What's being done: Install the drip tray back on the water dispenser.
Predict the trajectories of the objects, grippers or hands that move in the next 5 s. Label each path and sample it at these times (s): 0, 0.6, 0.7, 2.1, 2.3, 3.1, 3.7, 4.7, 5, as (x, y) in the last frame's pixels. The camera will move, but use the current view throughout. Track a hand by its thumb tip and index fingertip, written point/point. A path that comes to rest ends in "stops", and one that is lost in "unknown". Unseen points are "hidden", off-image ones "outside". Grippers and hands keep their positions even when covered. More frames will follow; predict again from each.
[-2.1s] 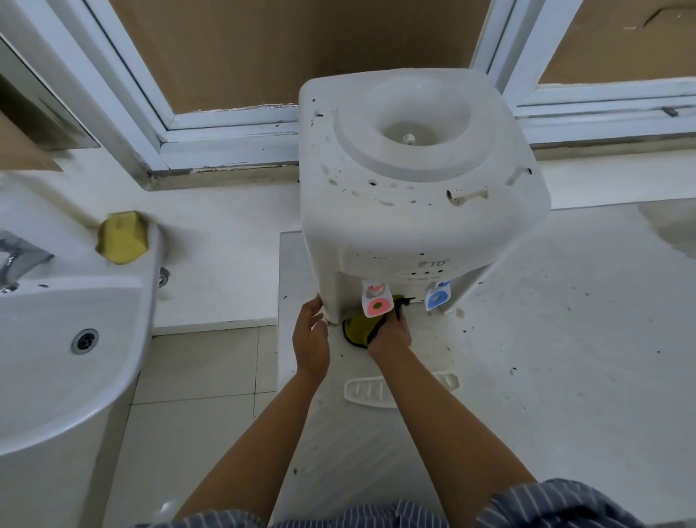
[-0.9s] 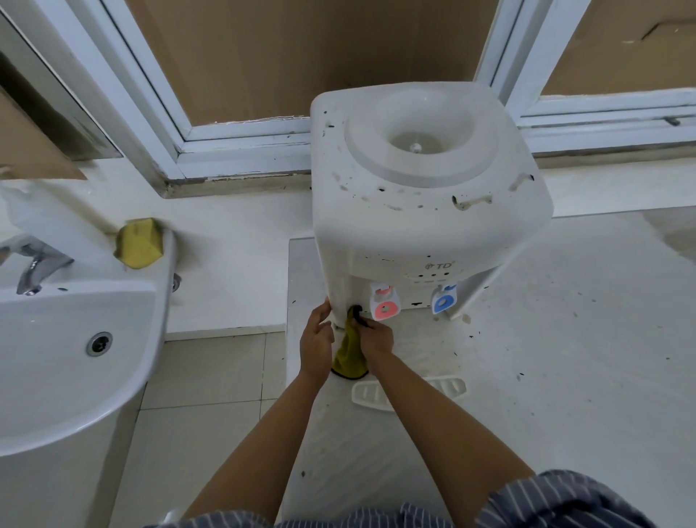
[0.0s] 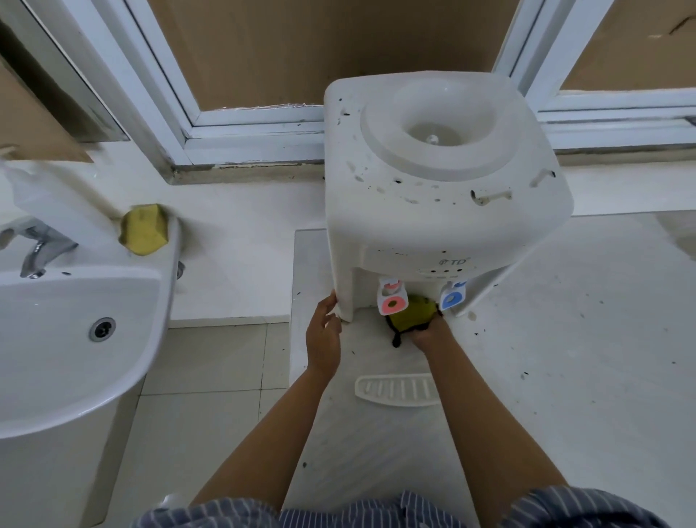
yellow rag with black trim: (359, 331) (366, 328) (354, 331) hidden (418, 317) (354, 326) (354, 342) (413, 388) (469, 394)
left hand: (333, 322)/(335, 294) (333, 319)/(335, 294) (332, 320)/(334, 295) (336, 323)/(335, 294) (336, 322)/(335, 293) (329, 319)/(333, 294) (331, 318)/(333, 293) (394, 351)/(394, 358) (439, 341)/(433, 353)

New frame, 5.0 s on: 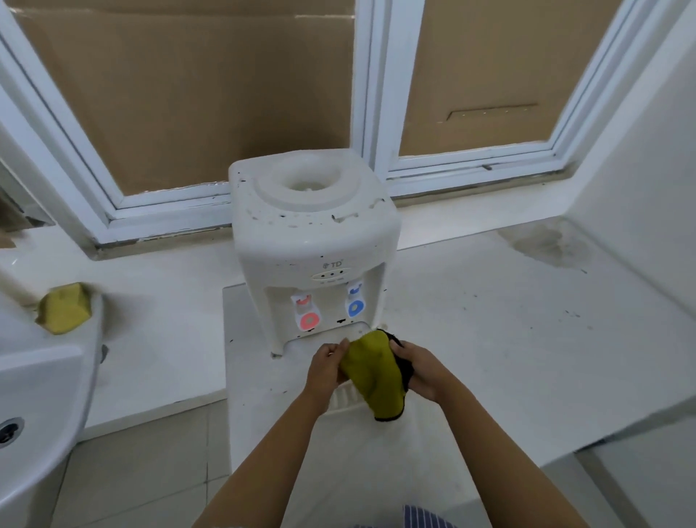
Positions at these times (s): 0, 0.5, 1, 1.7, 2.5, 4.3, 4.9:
yellow rag with black trim: (376, 372) (442, 338) (431, 309) (414, 295) stops
white slotted drip tray: (348, 397) (348, 397) (348, 397) (348, 397) (346, 395) (328, 334) (328, 333)
left hand: (349, 340)/(348, 353) (425, 315)/(412, 316) (412, 305)/(402, 296) (406, 312)/(397, 296) (298, 409)/(281, 413) (298, 346)/(295, 350) (297, 341)/(295, 351)
right hand: (389, 343)/(378, 345) (447, 315)/(438, 321) (433, 291)/(431, 292) (424, 293)/(418, 291) (387, 376)/(393, 384) (363, 336)/(364, 332) (367, 334)/(362, 331)

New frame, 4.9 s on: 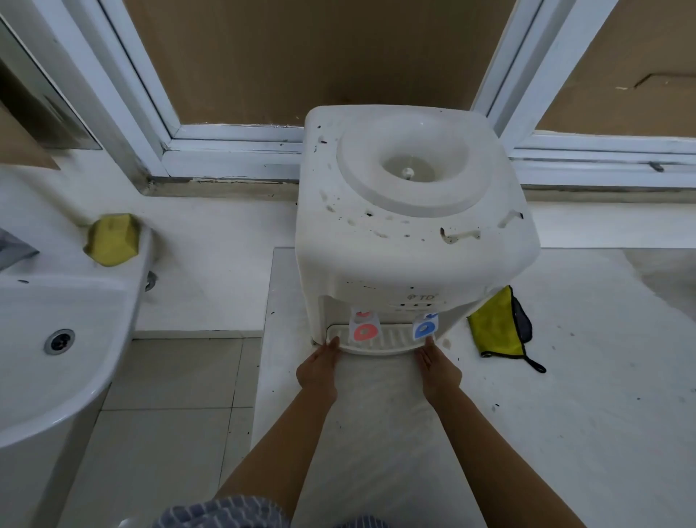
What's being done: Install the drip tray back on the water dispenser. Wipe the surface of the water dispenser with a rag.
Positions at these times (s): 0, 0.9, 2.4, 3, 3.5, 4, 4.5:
yellow rag with black trim: (499, 323) (499, 323) (495, 318) (508, 368) (472, 389) (459, 378) (439, 387)
white slotted drip tray: (381, 339) (379, 339) (346, 332) stops
left hand: (344, 340)/(338, 347) (341, 339)/(334, 348) (491, 317)/(483, 326) (497, 334)/(482, 348) (427, 352)/(443, 365) (390, 320)/(406, 326) (388, 314)/(415, 328)
right hand: (425, 348)/(419, 341) (421, 340)/(422, 346) (510, 319)/(518, 318) (542, 337)/(500, 342) (511, 352)/(468, 346) (474, 331)/(459, 347) (431, 356)/(430, 367)

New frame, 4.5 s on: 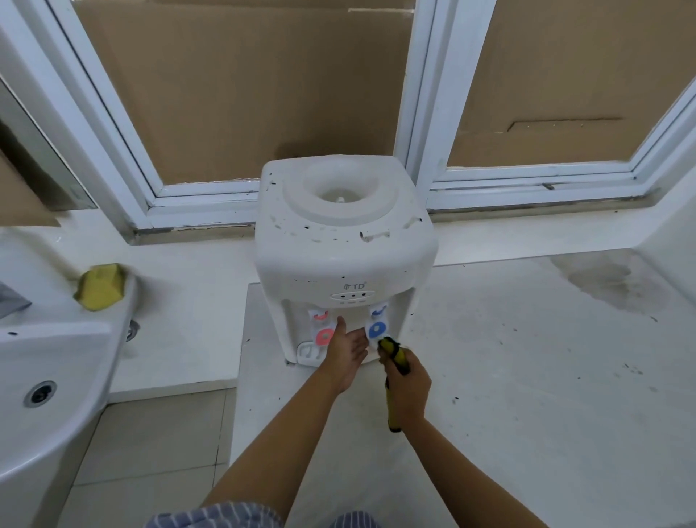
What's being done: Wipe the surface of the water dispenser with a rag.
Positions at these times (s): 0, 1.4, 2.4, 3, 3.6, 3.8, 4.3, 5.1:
yellow rag with black trim: (393, 376) (372, 318) (370, 366) (399, 362) (368, 356) (383, 363) (382, 343) (374, 386)
right hand: (384, 350)/(385, 360) (371, 330)/(363, 304) (369, 354)/(374, 322) (402, 341)/(406, 325) (367, 353)/(368, 331) (384, 342)/(384, 325) (385, 331)/(387, 320) (371, 352)/(378, 372)

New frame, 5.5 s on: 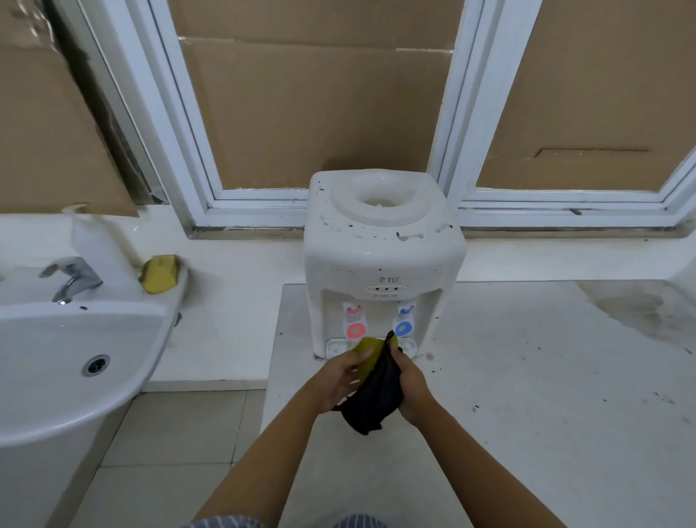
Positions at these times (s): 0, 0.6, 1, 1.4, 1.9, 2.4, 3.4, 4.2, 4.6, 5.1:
yellow rag with black trim: (373, 388) (337, 380) (331, 376) (359, 354) (362, 359) (357, 355) (358, 318) (350, 352) (358, 351) (360, 357)
left hand: (374, 354)/(377, 356) (340, 347)/(339, 359) (322, 334)/(327, 346) (362, 311)/(364, 316) (361, 327)/(360, 325) (352, 323)/(355, 323) (369, 309)/(366, 295) (353, 376)/(357, 330) (376, 335)/(374, 331) (360, 334)/(361, 316)
right hand: (389, 340)/(371, 349) (364, 353)/(352, 360) (367, 333)/(364, 330) (371, 329)/(362, 335) (380, 331)/(361, 336) (376, 334)/(361, 337) (386, 323)/(362, 333) (398, 324)/(364, 333) stops

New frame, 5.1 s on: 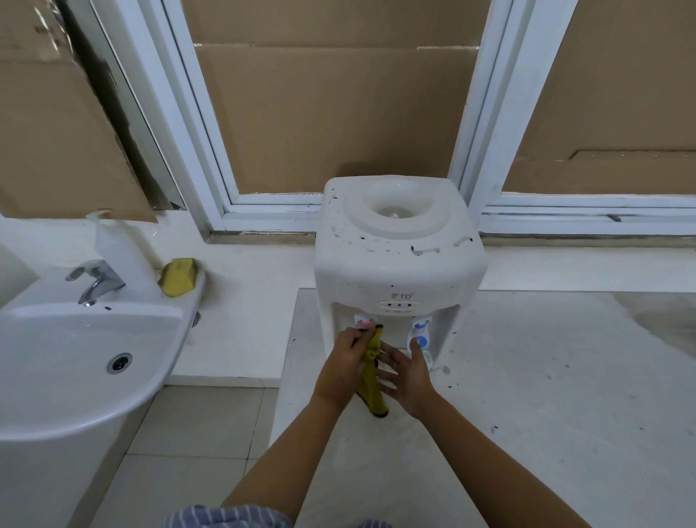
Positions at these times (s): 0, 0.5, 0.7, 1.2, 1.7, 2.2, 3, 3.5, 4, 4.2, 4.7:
yellow rag with black trim: (371, 372) (371, 366) (360, 367) (362, 372) (356, 359) (359, 371) (352, 368) (358, 383) (363, 383) (364, 381) (395, 408)
left hand: (371, 348)/(373, 329) (378, 357)/(382, 350) (343, 349)/(347, 344) (354, 340)/(357, 350) (348, 319)/(358, 319) (347, 324)/(367, 331) (352, 323)/(368, 330) (352, 334)/(372, 345) (336, 346)/(352, 353) (343, 340)/(353, 344) (394, 361)/(405, 369)
right hand: (412, 339)/(377, 346) (412, 338)/(379, 345) (412, 339)/(376, 346) (409, 338)/(376, 346) (410, 339)/(376, 347) (410, 340)/(377, 347) (406, 340)/(376, 353) (403, 342)/(375, 358) (403, 351)/(372, 364) (404, 353)/(374, 366) (417, 365)/(406, 367)

